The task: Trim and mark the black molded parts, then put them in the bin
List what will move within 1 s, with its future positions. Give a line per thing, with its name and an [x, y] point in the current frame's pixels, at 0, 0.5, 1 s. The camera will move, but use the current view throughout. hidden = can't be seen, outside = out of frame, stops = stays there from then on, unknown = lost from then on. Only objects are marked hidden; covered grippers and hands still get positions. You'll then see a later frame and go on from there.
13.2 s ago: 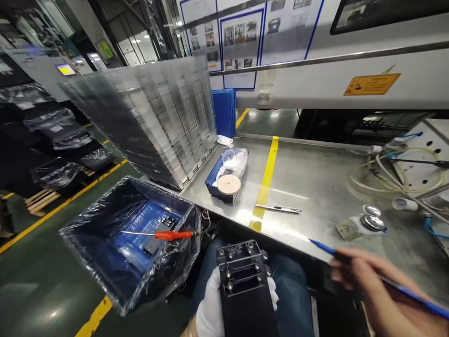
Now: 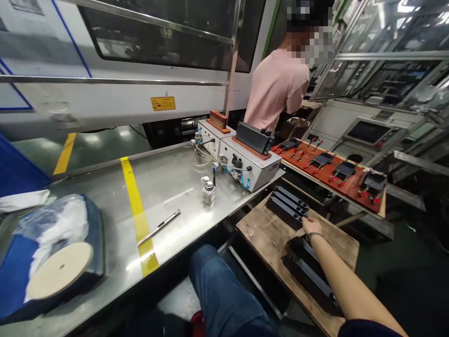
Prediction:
black molded part: [284, 213] [258, 232] [221, 259]

